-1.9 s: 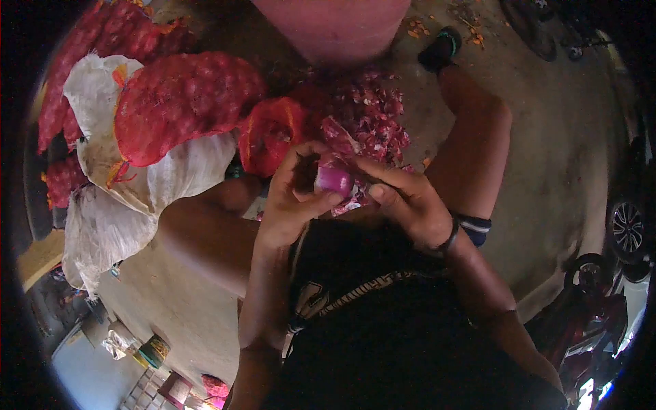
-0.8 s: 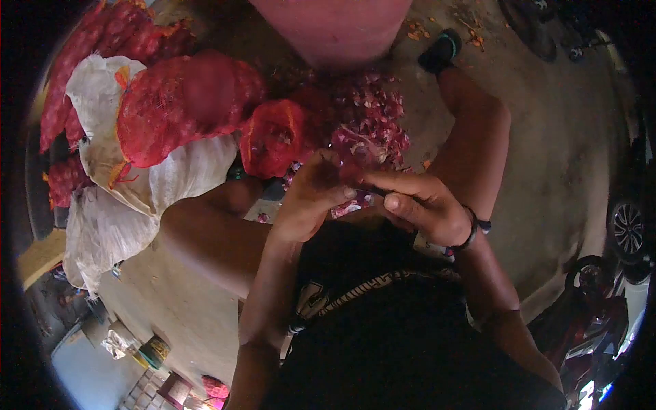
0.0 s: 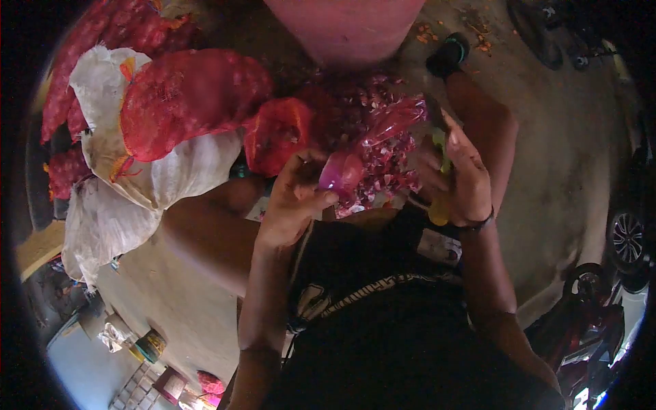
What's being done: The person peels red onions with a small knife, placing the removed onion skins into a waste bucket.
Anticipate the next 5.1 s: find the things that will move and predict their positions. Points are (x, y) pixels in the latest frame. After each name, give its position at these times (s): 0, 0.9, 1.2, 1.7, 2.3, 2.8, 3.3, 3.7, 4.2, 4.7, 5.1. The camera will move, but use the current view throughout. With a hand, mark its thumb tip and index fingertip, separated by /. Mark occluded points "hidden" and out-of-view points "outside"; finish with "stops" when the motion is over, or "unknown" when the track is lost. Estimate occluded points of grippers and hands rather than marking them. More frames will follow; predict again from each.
dark purple onion: (341, 175) (312, 178) (319, 179) (329, 197) (334, 173) (326, 170) (236, 6) hidden hidden hidden hidden
small knife with yellow-green handle: (441, 149) hidden hidden (370, 195) (416, 152) (414, 146) (369, 165) (369, 161) (356, 140) (368, 152) (362, 146)
left hand: (335, 198)/(325, 154) (272, 160)/(321, 160) (284, 156)/(330, 161) (295, 163)/(342, 175) (326, 186)/(325, 146) (320, 184)/(316, 143) (213, 3)/outside (250, 124)/(254, 110) (295, 121)/(297, 116) (320, 144)/(322, 137) (290, 156)/(286, 143)
right hand: (455, 135)/(429, 108) (392, 174)/(384, 139) (383, 200)/(373, 157) (382, 202)/(362, 167) (413, 167)/(404, 125) (387, 160)/(392, 149) (360, 172)/(369, 163) (358, 171)/(370, 163) (359, 145)/(348, 126) (355, 154)/(342, 134) (356, 147)/(354, 137)

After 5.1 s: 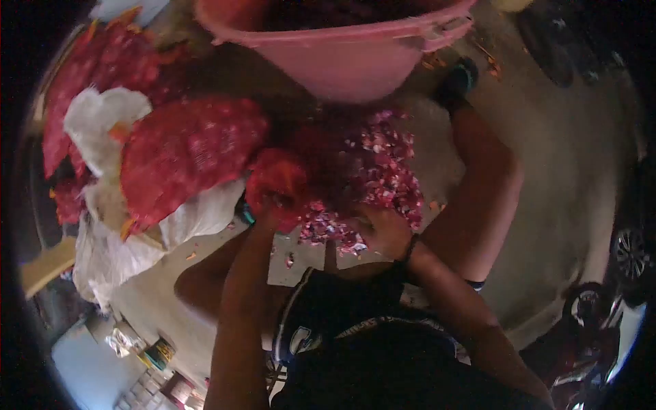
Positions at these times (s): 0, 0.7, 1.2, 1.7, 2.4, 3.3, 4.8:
pinkish red onion: hidden (300, 263) (302, 270) (307, 279) (317, 286) (314, 299) (304, 279)
small knife with yellow-green handle: (359, 220) (348, 270) (347, 306) (340, 308) (361, 302) (384, 277) (338, 297)
left hand: (292, 205)/(288, 190) (308, 293)/(286, 238) (326, 298)/(284, 245) (324, 301)/(285, 256) (327, 313)/(303, 255) (314, 320)/(305, 272) (314, 296)/(284, 262)
right hand: (353, 224)/(352, 208) (332, 288)/(331, 252) (352, 321)/(348, 281) (333, 317)/(329, 274) (349, 305)/(344, 277) (389, 269)/(367, 247) (335, 305)/(334, 265)

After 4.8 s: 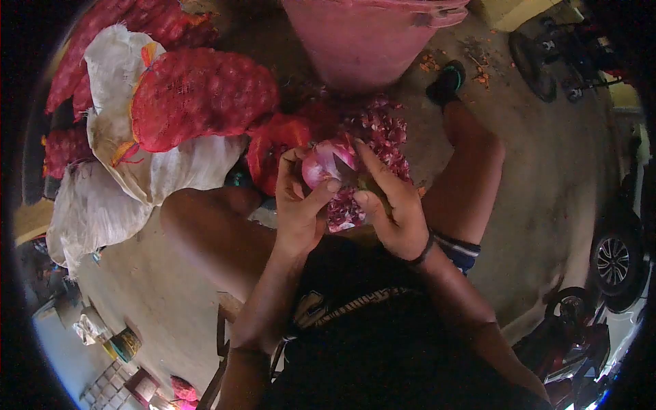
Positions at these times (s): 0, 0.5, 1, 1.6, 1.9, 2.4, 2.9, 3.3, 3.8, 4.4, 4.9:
pinkish red onion: (327, 169) (328, 171) (332, 186) (331, 191) (331, 188) (334, 170) (340, 180) (344, 194) (348, 194) stops
small knife with yellow-green handle: (364, 182) (363, 179) (393, 197) (406, 183) (416, 167) (382, 181) (371, 194) (377, 196) (397, 194) (370, 205) (404, 191)
left hand: (337, 185)/(308, 154) (338, 187)/(310, 152) (324, 216)/(312, 153) (325, 217)/(329, 152) (322, 208)/(327, 152) (338, 189)/(326, 143) (343, 197)/(334, 154) (337, 194)/(344, 166) (347, 207)/(344, 169) (340, 192)/(346, 168) (338, 197)/(349, 169)
right hand: (359, 195)/(364, 144) (361, 189)/(362, 147) (402, 174)/(371, 154) (412, 159)/(389, 137) (419, 141)/(404, 125) (377, 189)/(375, 161) (366, 203)/(367, 164) (373, 204)/(367, 169) (395, 205)/(396, 165) (380, 224)/(369, 189) (399, 206)/(399, 169)

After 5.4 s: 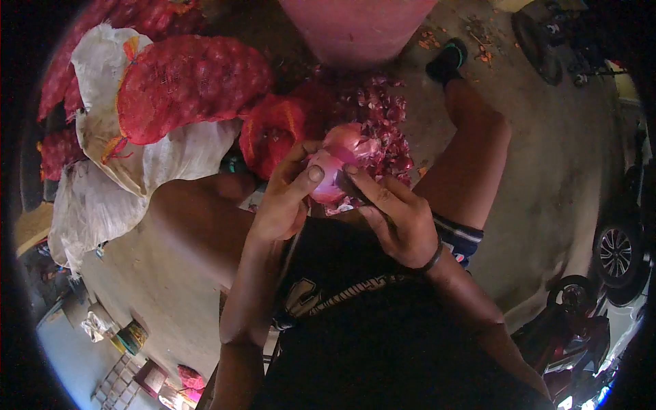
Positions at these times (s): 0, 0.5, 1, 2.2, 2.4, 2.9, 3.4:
small knife with yellow-green handle: (358, 194) (380, 187) (373, 181) (384, 175) (389, 177) (389, 162) (403, 168)
left hand: (314, 171)/(328, 147) (320, 180)/(329, 147) (342, 195)/(333, 142) (334, 187)/(331, 126) (341, 188)/(331, 124) (344, 200)/(344, 141) (348, 183)/(329, 129)
right hand: (365, 211)/(353, 169) (381, 203)/(370, 170) (376, 191)/(365, 164) (389, 186)/(384, 153) (391, 191)/(383, 155) (390, 180)/(380, 150) (395, 189)/(390, 143)

